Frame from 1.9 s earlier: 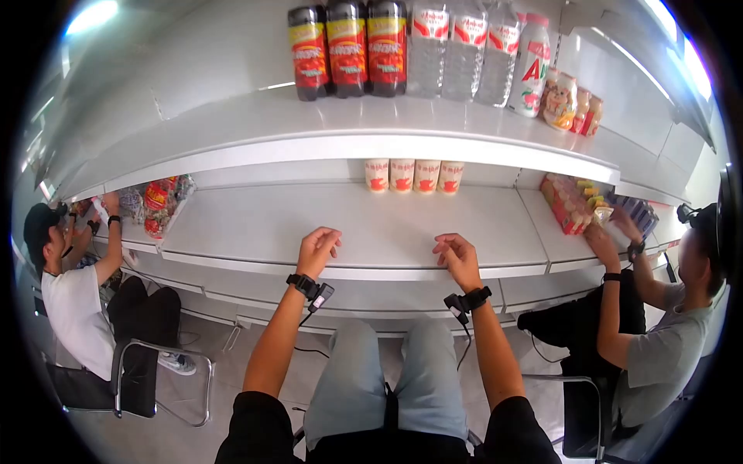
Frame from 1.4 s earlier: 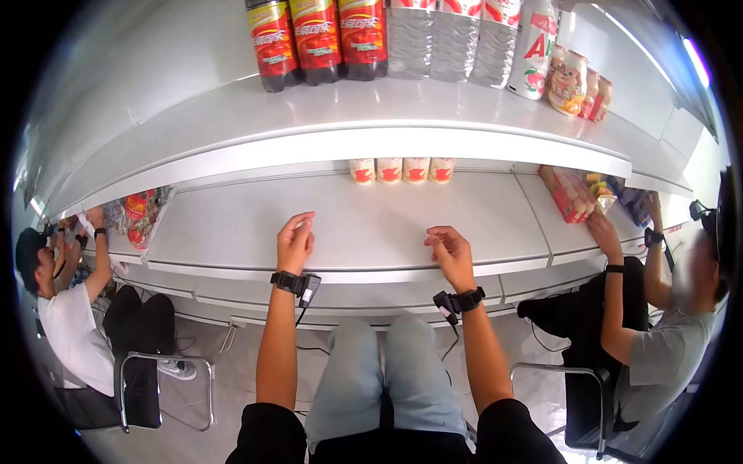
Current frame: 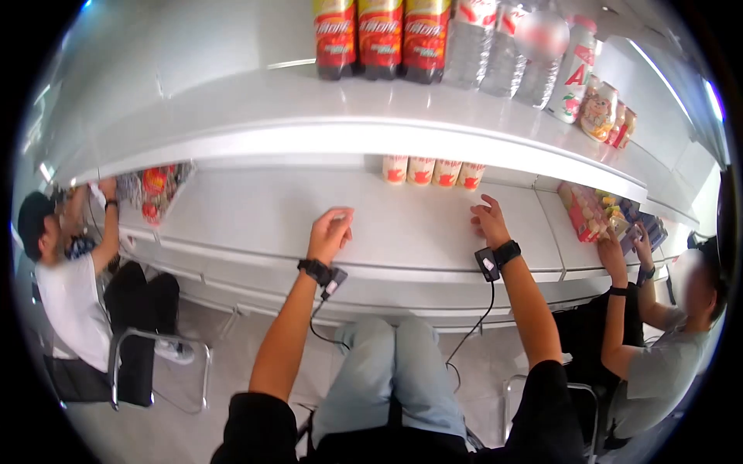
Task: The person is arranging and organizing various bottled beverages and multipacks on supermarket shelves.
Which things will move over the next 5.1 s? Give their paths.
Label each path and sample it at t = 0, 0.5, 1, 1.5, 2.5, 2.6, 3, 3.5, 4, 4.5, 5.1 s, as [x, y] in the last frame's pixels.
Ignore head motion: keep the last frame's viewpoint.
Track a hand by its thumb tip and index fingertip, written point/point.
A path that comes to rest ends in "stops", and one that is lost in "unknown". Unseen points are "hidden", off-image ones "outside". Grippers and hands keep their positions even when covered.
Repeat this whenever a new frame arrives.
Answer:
orange-capped milk drink bottle: [471, 175] [472, 185] [480, 197] [450, 321] [258, 0] [270, 2] [299, 13] [310, 13] stops
left hand: [349, 218]/[353, 215] [350, 215]/[352, 218] [371, 230]/[367, 217] [442, 352]/[442, 312] [259, 32]/[265, 26] [270, 34]/[275, 27] [293, 51]/[297, 37] [305, 53]/[306, 48] outside [401, 229]/[403, 222] [431, 203]/[427, 201]
right hand: [472, 209]/[480, 197] [466, 187]/[476, 181] [465, 221]/[483, 203] [439, 354]/[452, 312] [222, 47]/[250, 30] [232, 42]/[258, 31] [252, 56]/[264, 48] [253, 64]/[267, 61] [231, 47]/[235, 13] [438, 246]/[436, 237] [446, 201]/[451, 200]

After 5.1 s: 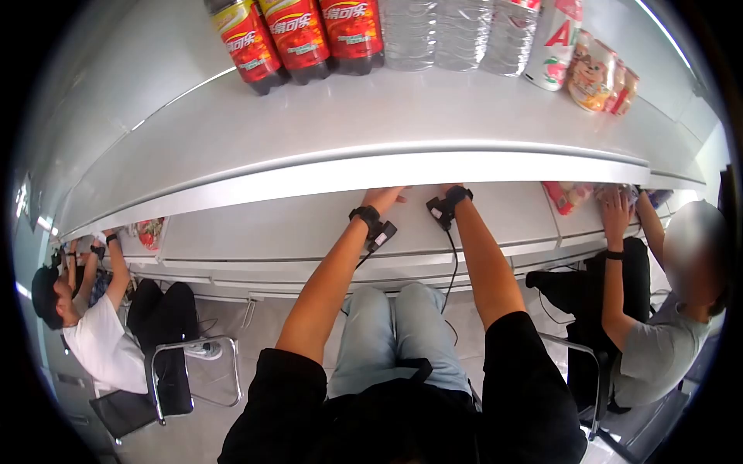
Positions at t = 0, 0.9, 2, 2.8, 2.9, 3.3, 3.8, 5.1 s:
orange-capped milk drink bottle: hidden [423, 189] [191, 43] [214, 30] stops
orange-capped milk drink bottle: [387, 159] [387, 159] [387, 159] [387, 159] [387, 159] [387, 159] hidden [95, 280]
left hand: [407, 181]/[404, 176] [418, 220]/[411, 193] [182, 79]/[195, 71] [201, 69]/[199, 46] [169, 68]/[169, 44] [297, 274]/[306, 271] [358, 183]/[362, 187] [131, 295]/[128, 246]
right hand: [427, 171]/[432, 168] [419, 220]/[431, 193] [190, 82]/[205, 64] [167, 111]/[176, 94] [145, 104]/[153, 91] [366, 212]/[352, 205] [398, 167]/[403, 157] [162, 311]/[138, 227]

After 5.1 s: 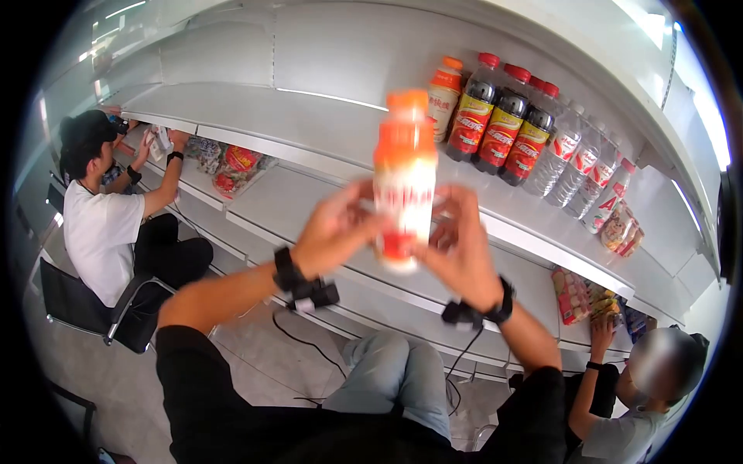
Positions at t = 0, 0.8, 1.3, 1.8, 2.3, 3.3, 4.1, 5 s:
orange-capped milk drink bottle: [404, 186] [408, 86] [406, 89] [403, 84] [419, 85] [412, 98] stops
left hand: [385, 217]/[387, 186] [394, 95]/[396, 84] [390, 100]/[396, 79] [397, 103]/[399, 89] [407, 111]/[405, 100] [396, 217]/[402, 214] [426, 276]/[427, 260] [458, 233]/[449, 218]
right hand: [407, 244]/[438, 187] [392, 103]/[401, 89] [382, 109]/[404, 88] [384, 106]/[401, 92] [397, 108]/[402, 90] [442, 207]/[425, 192] [460, 299]/[466, 282] [456, 237]/[464, 228]

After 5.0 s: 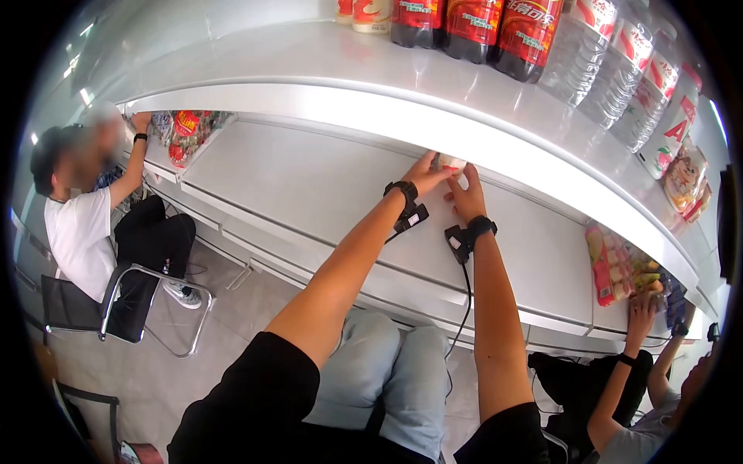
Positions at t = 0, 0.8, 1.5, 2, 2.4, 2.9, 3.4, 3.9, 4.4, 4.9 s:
orange-capped milk drink bottle: [452, 164] [426, 245] outside outside outside outside stops
left hand: [451, 172]/[440, 152] [401, 277]/[407, 243] [171, 16]/[207, 4] [299, 8]/[314, 2] [313, 11]/[324, 9] [153, 68]/[164, 42] [391, 225]/[392, 226] [384, 209]/[391, 206] [387, 215]/[393, 211] [386, 218]/[394, 212]
right hand: [448, 178]/[462, 166] [421, 288]/[434, 261] outside [292, 5]/outside [293, 3]/outside unknown

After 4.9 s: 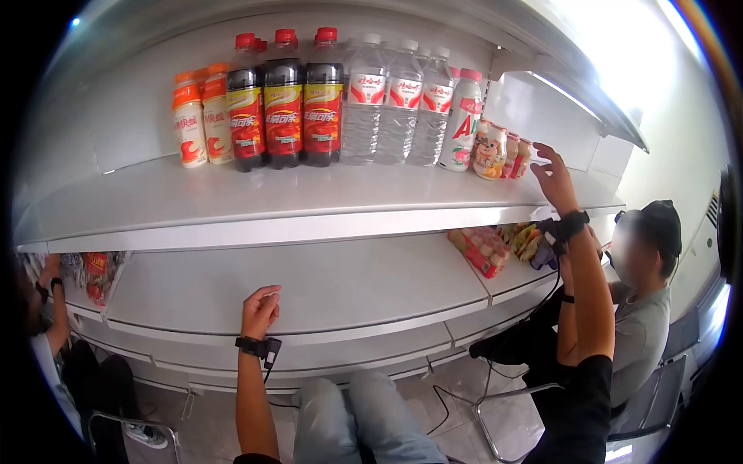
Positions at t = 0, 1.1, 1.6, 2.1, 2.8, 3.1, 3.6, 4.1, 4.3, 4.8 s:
red-wrapped yogurt drink multipack: [521, 158] [550, 167] [593, 348] [377, 374] [415, 368] [386, 363] [368, 364] [382, 378] [390, 371] [393, 350]
left hand: [276, 296]/[281, 291] [378, 323]/[380, 304] [499, 338]/[528, 298] [309, 364]/[328, 360] [366, 381]/[348, 362] [401, 398]/[377, 370] [324, 397]/[332, 373] [329, 382]/[340, 369] [344, 374]/[353, 368] [348, 365]/[340, 340]
right hand: [536, 165]/[537, 145] [563, 167]/[572, 146] [666, 359]/[680, 296] [431, 360]/[430, 335] [442, 375]/[455, 355] [394, 397]/[401, 372] [397, 387]/[399, 357] [442, 356]/[424, 351] [445, 348]/[426, 345] [444, 350]/[438, 335]

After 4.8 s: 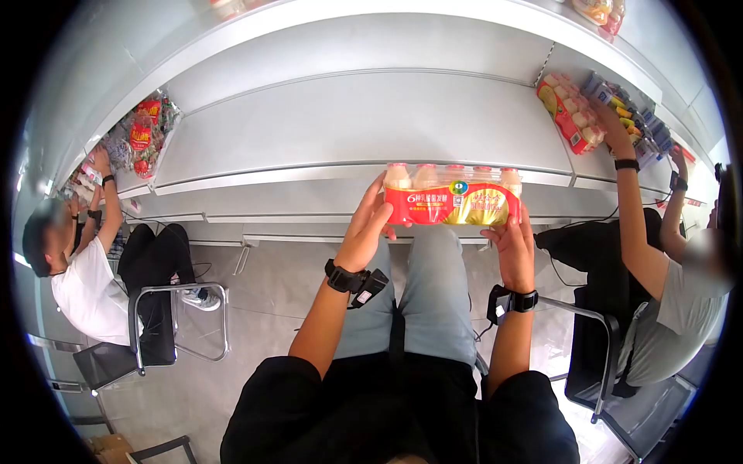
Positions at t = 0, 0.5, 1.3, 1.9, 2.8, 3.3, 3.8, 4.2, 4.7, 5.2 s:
red-wrapped yogurt drink multipack: [452, 196] [486, 143] [505, 82] [508, 78] [513, 73] stops
red-wrapped yogurt drink multipack: [614, 19] [614, 19] [614, 19] [614, 19] [614, 13] [650, 43] [713, 203] [563, 186] [497, 119] [506, 95]
left hand: [390, 204]/[388, 173] [432, 151]/[427, 120] [469, 91]/[459, 81] [477, 78]/[464, 65] [444, 112]/[444, 108] [444, 112]/[444, 108] [546, 122]/[553, 106] [477, 144]/[492, 131] [455, 112]/[453, 97] [474, 97]/[463, 89]
right hand: [513, 215]/[509, 195] [524, 167]/[537, 149] [519, 107]/[533, 95] [511, 95]/[517, 90] [611, 0]/outside [672, 58]/[675, 52] unknown

